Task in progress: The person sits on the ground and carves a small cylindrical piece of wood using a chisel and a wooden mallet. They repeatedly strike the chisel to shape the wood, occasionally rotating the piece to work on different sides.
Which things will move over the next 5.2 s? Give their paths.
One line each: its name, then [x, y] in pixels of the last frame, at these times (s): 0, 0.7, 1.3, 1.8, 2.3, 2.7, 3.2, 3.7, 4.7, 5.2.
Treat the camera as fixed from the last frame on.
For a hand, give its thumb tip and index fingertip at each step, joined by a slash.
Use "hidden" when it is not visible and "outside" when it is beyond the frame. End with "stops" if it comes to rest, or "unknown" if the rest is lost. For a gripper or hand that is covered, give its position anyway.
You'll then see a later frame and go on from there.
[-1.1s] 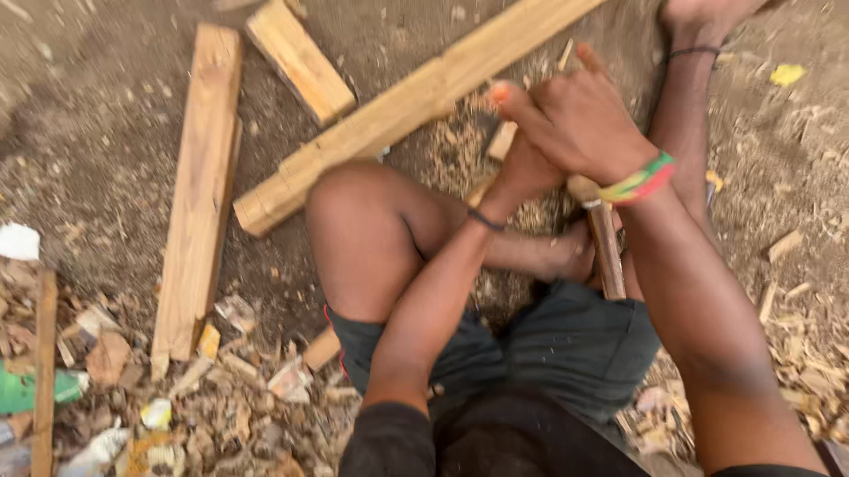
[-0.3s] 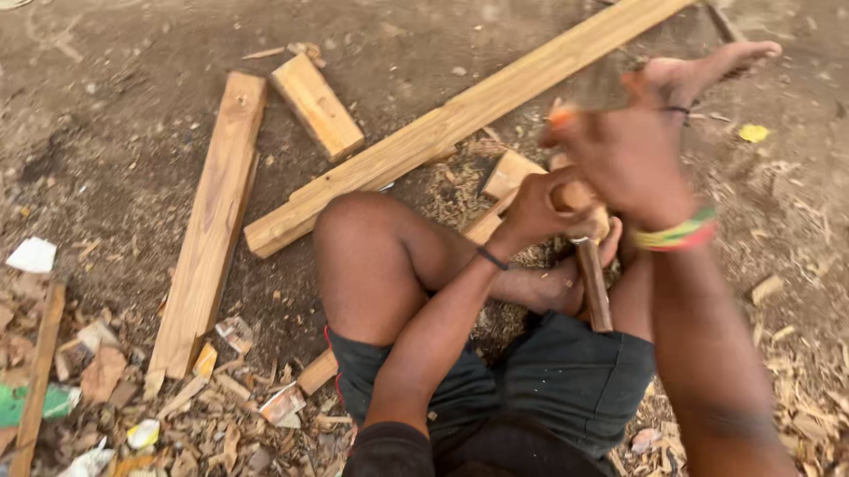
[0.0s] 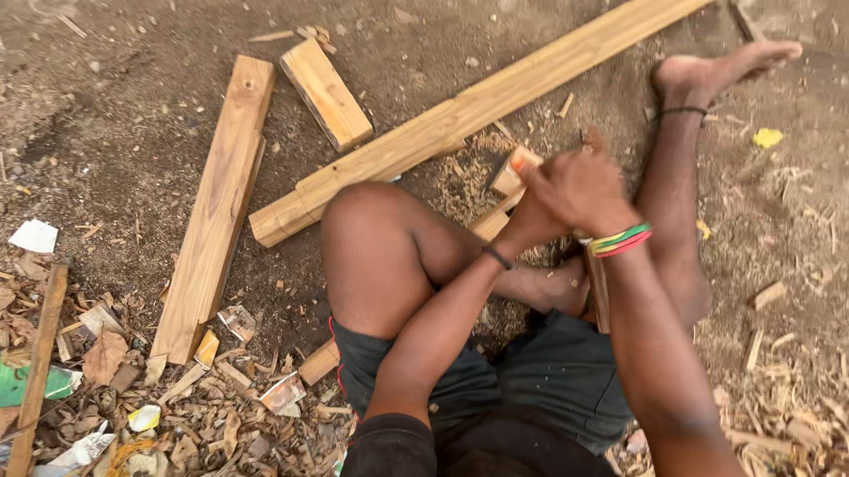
wood-handled chisel with a teal band: [575, 191] [560, 185] [617, 242] [609, 245] [582, 213] [582, 209] [570, 240] [571, 243] [591, 240] [562, 218]
left hand: [595, 210]/[588, 188] [583, 204]/[575, 181] [701, 286]/[679, 270] [698, 260]/[667, 257] [661, 208]/[629, 204] [646, 213]/[627, 197] [624, 241]/[607, 229] [628, 264]/[622, 248] [675, 271]/[670, 260] [641, 235]/[627, 223]
right hand: [524, 170]/[571, 200] [739, 248]/[692, 234] [713, 61]/[780, 57] [813, 20]/[810, 37] [809, 8]/[809, 41] [700, 45]/[719, 36] [546, 170]/[540, 190] [596, 220]/[581, 227] [654, 215]/[636, 234] [572, 175]/[586, 182]

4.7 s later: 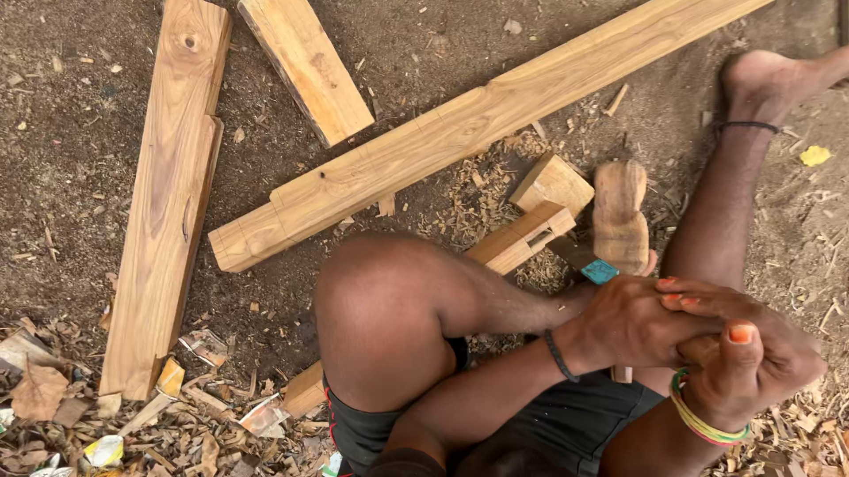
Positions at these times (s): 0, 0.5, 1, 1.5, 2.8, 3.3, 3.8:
wood-handled chisel with a teal band: [634, 297] [609, 268] [604, 265] [600, 280] [621, 299] [620, 316] [600, 295]
left hand: [721, 350]/[711, 328] [690, 299]/[676, 282] [689, 292]/[663, 276] [694, 312]/[669, 285] [685, 341]/[680, 303] [687, 368]/[653, 351] [680, 335]/[653, 294]
right hand: [752, 325]/[695, 309] [657, 248]/[657, 244] [646, 273]/[630, 253] [644, 272]/[617, 251] [691, 321]/[639, 299] [685, 372]/[652, 341] [618, 300]/[621, 278]

